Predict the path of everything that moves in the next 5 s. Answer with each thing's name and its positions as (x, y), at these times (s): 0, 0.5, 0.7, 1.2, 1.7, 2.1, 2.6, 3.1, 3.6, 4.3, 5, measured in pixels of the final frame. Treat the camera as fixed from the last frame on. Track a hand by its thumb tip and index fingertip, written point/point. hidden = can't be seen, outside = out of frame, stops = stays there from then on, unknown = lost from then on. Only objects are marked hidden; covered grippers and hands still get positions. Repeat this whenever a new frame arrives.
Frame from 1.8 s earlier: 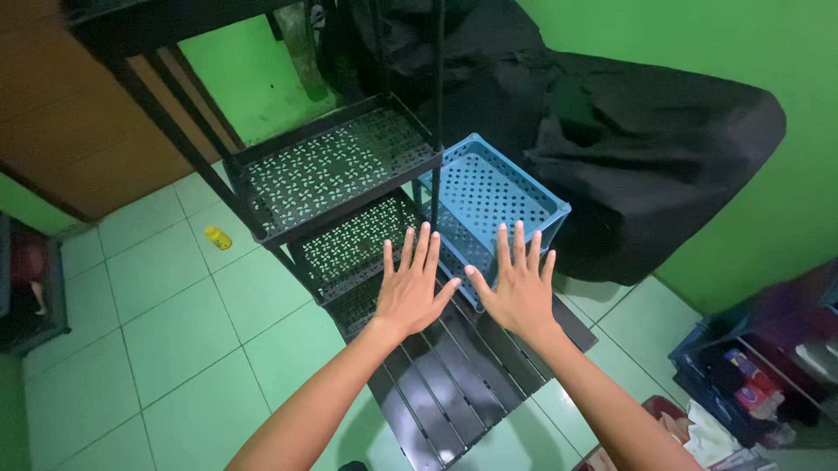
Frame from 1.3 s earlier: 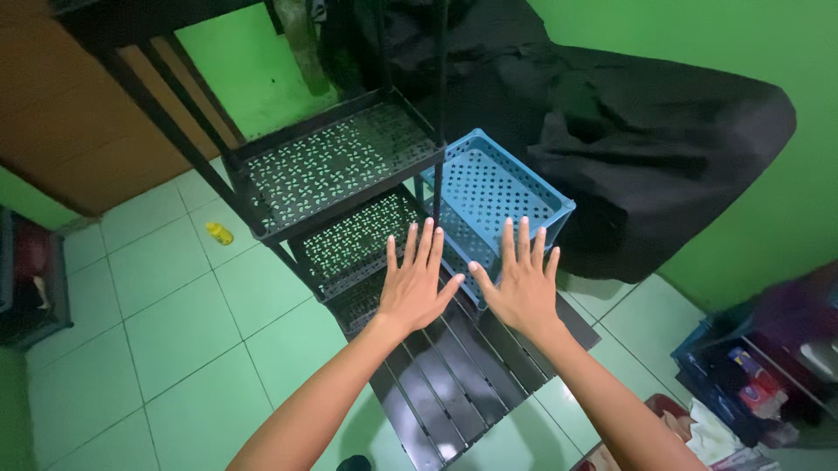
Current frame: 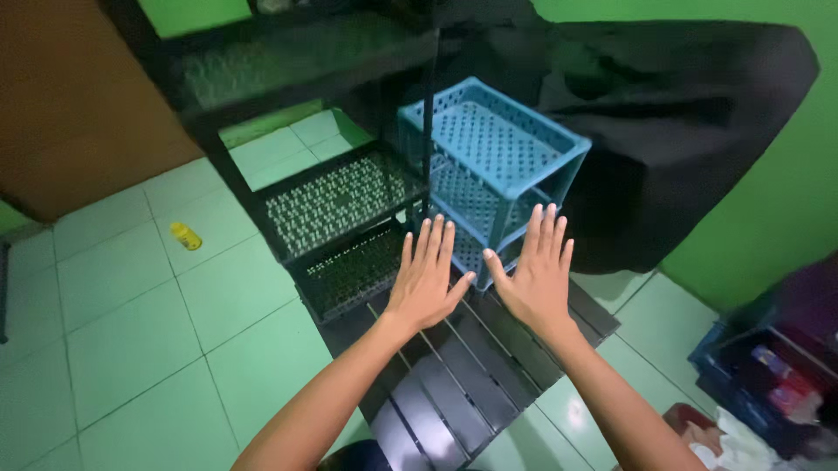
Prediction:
blue plastic rack (two-tier body): (478, 209) (478, 209) (478, 209) (478, 209) (478, 209) (476, 245) (486, 253) (484, 280) (486, 284) (493, 288) (484, 282)
blue perforated tray with legs: (491, 137) (491, 137) (491, 137) (491, 137) (491, 137) (480, 153) (495, 157) (500, 175) (507, 181) (509, 176) (500, 173)
left hand: (470, 275)/(445, 223) (465, 288)/(433, 233) (456, 298)/(425, 246) (463, 303)/(431, 259) (476, 317)/(453, 278) (472, 301)/(456, 284) (443, 302)/(431, 280) (429, 308)/(423, 284) (465, 330)/(449, 305) (503, 257)/(493, 220) (505, 260)/(496, 240)
right hand: (488, 255)/(542, 208) (491, 278)/(539, 234) (493, 278)/(542, 236) (490, 292)/(529, 264) (478, 320)/(510, 287) (488, 310)/(521, 284) (546, 303)/(576, 287) (538, 252)/(539, 235) (538, 258)/(539, 251) (541, 251)/(541, 257) (539, 214)/(532, 239)

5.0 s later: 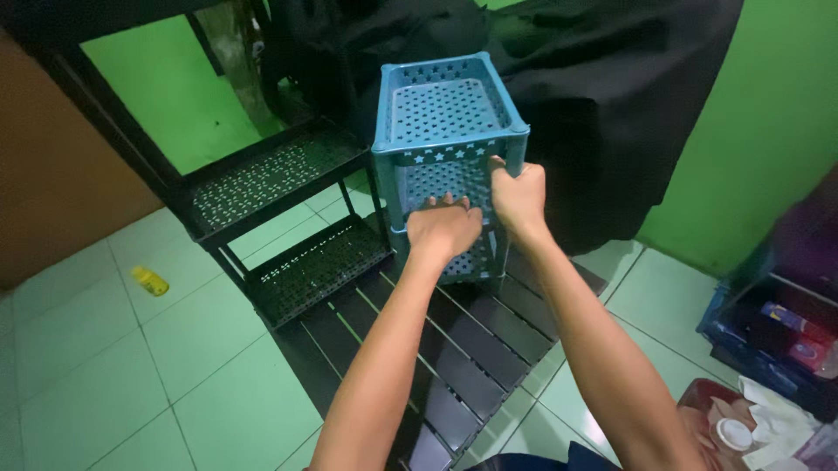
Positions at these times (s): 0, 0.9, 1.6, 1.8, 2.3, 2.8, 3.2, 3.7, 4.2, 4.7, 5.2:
blue plastic rack (two-tier body): (449, 222) (450, 221) (445, 223) (445, 223) (447, 223) (449, 224) (465, 225) (479, 217) (470, 216) (465, 219) (463, 225)
left hand: (471, 212)/(463, 200) (470, 212)/(466, 201) (468, 212)/(465, 204) (466, 214)/(462, 201) (469, 210)/(456, 200) (414, 222)/(380, 194) (430, 229)/(418, 205) (436, 231)/(425, 205) (439, 236)/(429, 205) (437, 240)/(424, 204) (427, 230)/(419, 206)
right hand: (493, 158)/(492, 184) (494, 171)/(489, 175) (482, 172)/(502, 189) (481, 183)/(510, 190) (489, 185)/(501, 175) (499, 208)/(514, 198) (521, 201)/(536, 195) (417, 207)/(438, 188) (396, 175)/(409, 204) (396, 171)/(408, 202) (560, 193)/(555, 191)

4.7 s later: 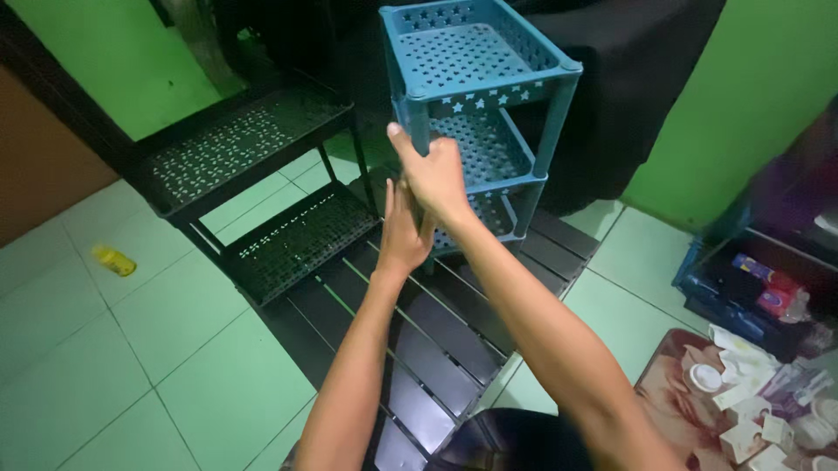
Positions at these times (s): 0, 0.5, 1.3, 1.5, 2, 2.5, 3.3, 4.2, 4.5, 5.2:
blue plastic rack (two-tier body): (477, 183) (480, 200) (484, 236) (509, 230) (556, 254) (543, 253) (537, 239) (536, 262) stops
blue perforated tray with legs: (467, 55) (467, 59) (474, 72) (489, 79) (541, 96) (516, 80) (504, 75) (496, 78) (509, 44) (390, 166)
blue plastic tube leg: hidden hidden (566, 76) (600, 101) (668, 163) (633, 151) (600, 164) (587, 190) (645, 169) (592, 78)
left hand: (440, 207)/(423, 168) (430, 196)/(419, 171) (379, 188)/(365, 177) (373, 191)/(359, 182) (452, 230)/(448, 208) (427, 203)/(423, 185) (399, 172)/(380, 162) (391, 181)/(376, 167) (361, 184)/(339, 157) (293, 240)/(223, 205)
right hand: (393, 130)/(408, 166) (575, 152)/(567, 149) (493, 212)/(494, 222) (475, 225)/(478, 232) (455, 237)/(476, 232) (596, 189)/(650, 178) (580, 201)/(593, 193) (579, 124)/(587, 115) (600, 126)/(597, 123) (555, 224)/(523, 236)

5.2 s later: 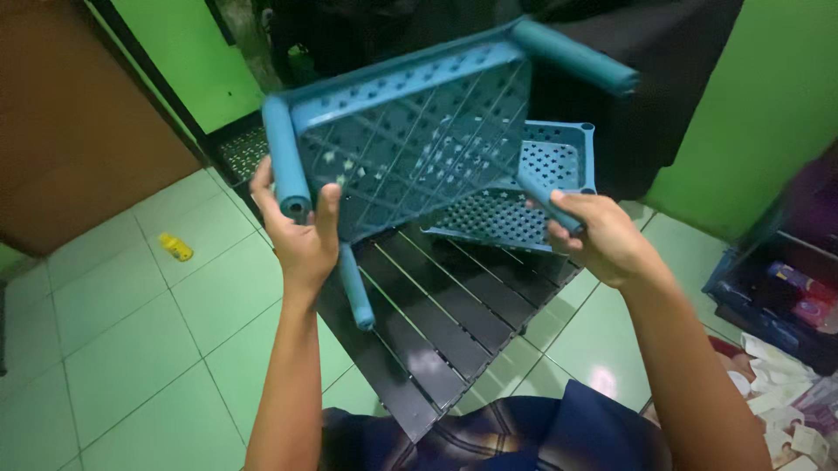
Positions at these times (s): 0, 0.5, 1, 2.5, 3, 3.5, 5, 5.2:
blue plastic rack (two-tier body): (524, 190) (524, 190) (492, 169) (463, 151) (454, 143) stops
blue perforated tray with legs: (412, 137) (384, 220) (422, 287) (442, 306) (447, 306) (450, 295) stops
blue plastic tube leg: (580, 58) (467, 121) (495, 209) (517, 245) (524, 247) (525, 237) (511, 216) (511, 214)
left hand: (332, 195)/(281, 166) (288, 235)/(291, 215) (340, 275)/(353, 270) (377, 286)/(375, 291) (386, 285)/(376, 293) (391, 277)/(370, 265) (484, 263)/(465, 250) (493, 268)/(471, 246)
right hand: (557, 193)/(530, 206) (571, 220)/(603, 193) (550, 221)/(562, 225) (485, 199)/(499, 207) (466, 192)/(483, 198) (562, 187)/(529, 194) (497, 228)/(511, 230) (497, 225)/(510, 229)

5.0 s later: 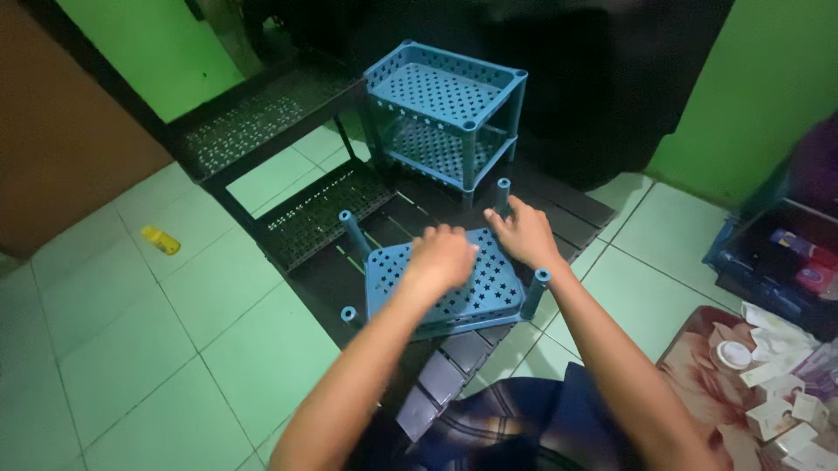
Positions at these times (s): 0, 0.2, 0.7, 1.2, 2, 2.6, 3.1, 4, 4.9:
blue plastic tube leg: (503, 199) (502, 197) (491, 185) (477, 177) (471, 186) (480, 191) stops
left hand: (474, 250)/(455, 236) (484, 255)/(460, 232) (426, 206)/(404, 194) (416, 193)/(408, 174) (420, 196)/(431, 179) (427, 183)/(437, 194) (433, 182)/(450, 194) (427, 186)/(437, 203) (431, 184)/(443, 201)
right hand: (488, 213)/(503, 214) (488, 209)/(501, 213) (474, 195)/(468, 185) (478, 163)/(452, 172) (491, 170)/(489, 169) (464, 177)/(477, 192) (472, 174)/(495, 200) (489, 165)/(508, 209) (489, 178)/(504, 198)

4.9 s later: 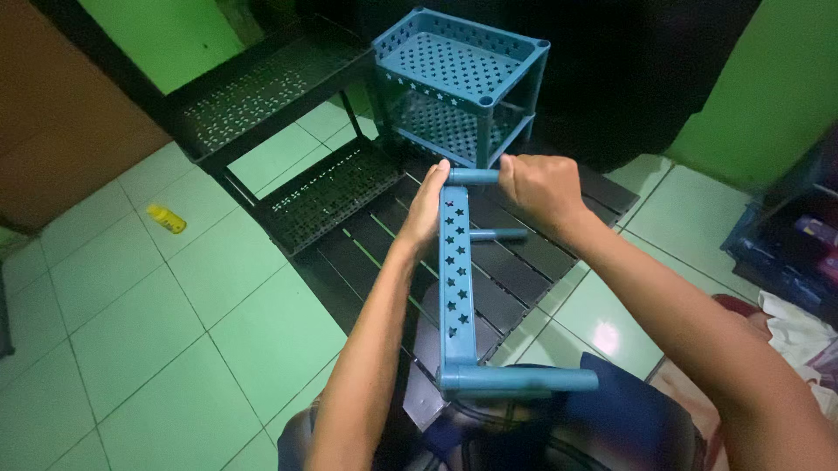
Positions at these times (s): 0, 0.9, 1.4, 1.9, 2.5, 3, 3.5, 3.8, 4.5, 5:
blue plastic tube leg: (499, 177) (497, 180) (498, 180) (503, 173) (499, 179) (502, 177) (501, 175) (502, 178) (505, 177) (551, 103)
right hand: (504, 161)/(519, 182) (491, 180)/(502, 192) (500, 162)/(506, 191) (503, 180)/(514, 176) (503, 164)/(514, 189) (502, 187)/(510, 173) (504, 168)/(513, 169) (509, 159)/(518, 189) (506, 175)/(517, 171) (580, 107)/(567, 118)

